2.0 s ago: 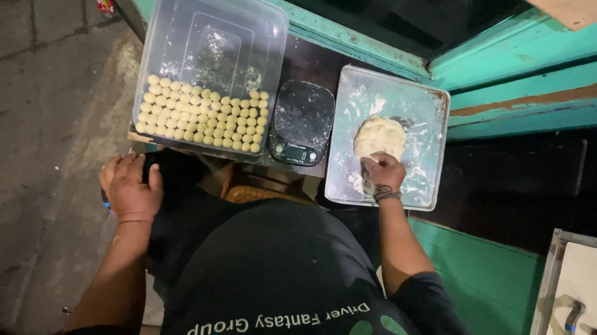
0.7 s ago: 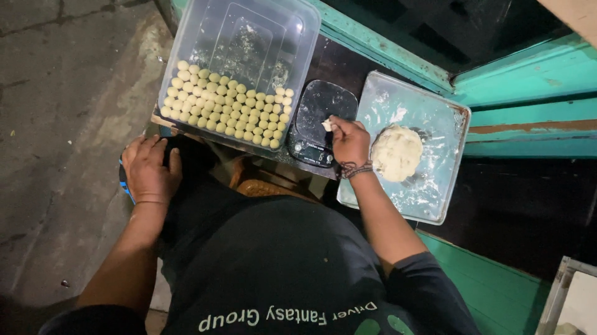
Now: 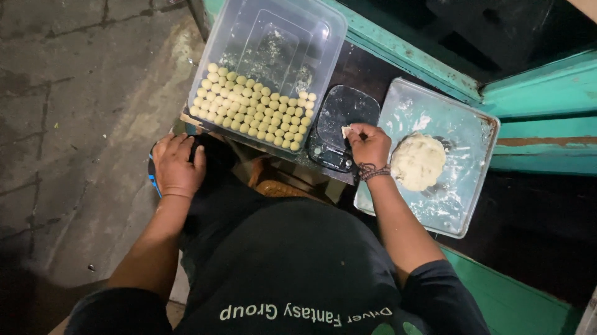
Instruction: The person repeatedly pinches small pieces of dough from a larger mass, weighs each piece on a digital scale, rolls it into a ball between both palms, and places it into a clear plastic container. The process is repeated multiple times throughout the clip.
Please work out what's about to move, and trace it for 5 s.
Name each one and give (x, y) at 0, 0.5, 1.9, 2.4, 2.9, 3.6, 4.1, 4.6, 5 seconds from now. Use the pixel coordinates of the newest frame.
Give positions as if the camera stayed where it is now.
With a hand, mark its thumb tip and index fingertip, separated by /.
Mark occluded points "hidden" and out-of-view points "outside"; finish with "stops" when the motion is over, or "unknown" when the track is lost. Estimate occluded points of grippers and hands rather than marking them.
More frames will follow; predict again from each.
left hand: (201, 147)/(193, 139) (201, 146)/(193, 139) (203, 146)/(197, 137) (315, 120)/(328, 96) (369, 188)/(388, 142) (391, 241)/(421, 166) (386, 214)/(404, 143) (389, 227)/(416, 165) (385, 236)/(413, 165)
right hand: (349, 131)/(352, 127) (366, 137)/(368, 132) (338, 138)/(341, 134) (313, 149)/(307, 144) (390, 118)/(337, 107) (436, 149)/(377, 104) (414, 155)/(355, 121) (405, 199)/(382, 123) (400, 155)/(352, 119)

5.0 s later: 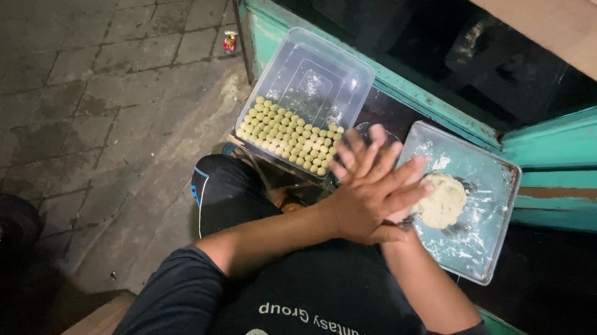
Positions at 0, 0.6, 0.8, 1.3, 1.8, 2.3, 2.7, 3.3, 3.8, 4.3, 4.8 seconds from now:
left hand: (401, 238)/(427, 177) (399, 209)/(408, 151) (398, 217)/(419, 163) (393, 204)/(402, 148) (391, 206)/(401, 148) (372, 163)/(370, 118) (279, 149)/(263, 123) (235, 161)/(215, 149) stops
right hand: (416, 173)/(376, 139) (432, 162)/(379, 130) (423, 160)/(372, 129) (412, 165)/(366, 135) (399, 218)/(410, 168) (346, 174)/(341, 165) (331, 174)/(331, 167) (327, 130)/(332, 126) (325, 135)/(323, 127) (425, 177)/(429, 171) (431, 225)/(439, 224)

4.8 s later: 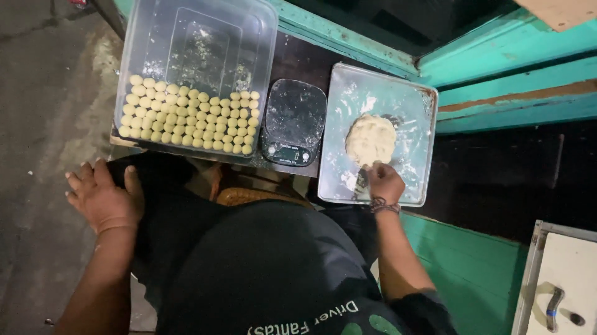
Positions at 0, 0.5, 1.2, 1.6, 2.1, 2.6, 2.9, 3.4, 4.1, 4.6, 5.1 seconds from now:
small dough piece: hidden hidden hidden hidden (340, 155) (299, 121) (299, 121) (299, 121) (299, 121) (299, 121) (294, 124)
right hand: (370, 168)/(376, 166) (362, 163)/(370, 164) (360, 168)/(371, 165) (369, 165)/(374, 166) (340, 146)/(344, 140) (305, 121)/(303, 120) (312, 124)/(305, 116) (355, 155)/(362, 156) (372, 164)/(370, 164) (354, 149)/(357, 148) (298, 123)/(295, 119)

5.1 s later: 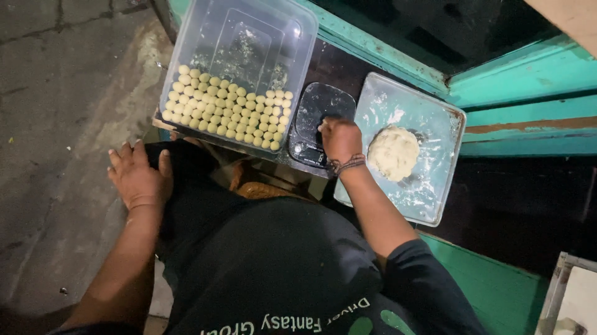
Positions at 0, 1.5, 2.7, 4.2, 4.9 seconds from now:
left hand: (165, 152)/(139, 143) (337, 156)/(350, 115) (370, 218)/(385, 149) (371, 216)/(389, 155) (362, 209)/(376, 147)
right hand: (326, 127)/(323, 122) (347, 134)/(328, 101) (408, 156)/(340, 125) (375, 144)/(316, 112) (389, 134)/(326, 107)

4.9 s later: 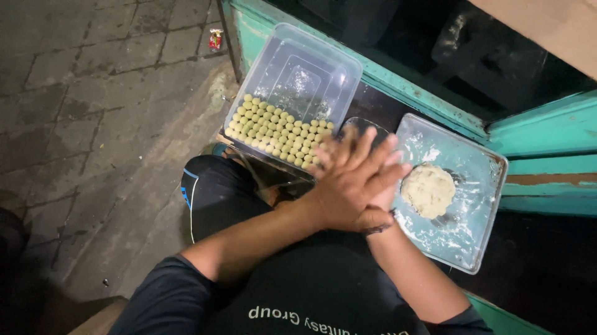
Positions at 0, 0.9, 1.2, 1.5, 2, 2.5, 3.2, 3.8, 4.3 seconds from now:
left hand: (387, 215)/(403, 160) (381, 197)/(389, 140) (382, 194)/(387, 135) (380, 196)/(387, 139) (377, 193)/(383, 137) (381, 206)/(388, 148) (375, 195)/(379, 139) (300, 140)/(283, 103) (224, 167)/(203, 155)
right hand: (418, 155)/(363, 125) (407, 150)/(342, 130) (396, 148)/(347, 124) (413, 147)/(366, 122) (401, 146)/(346, 122) (408, 149)/(353, 121) (390, 143)/(333, 127) (346, 155)/(342, 153) (347, 155)/(352, 151)

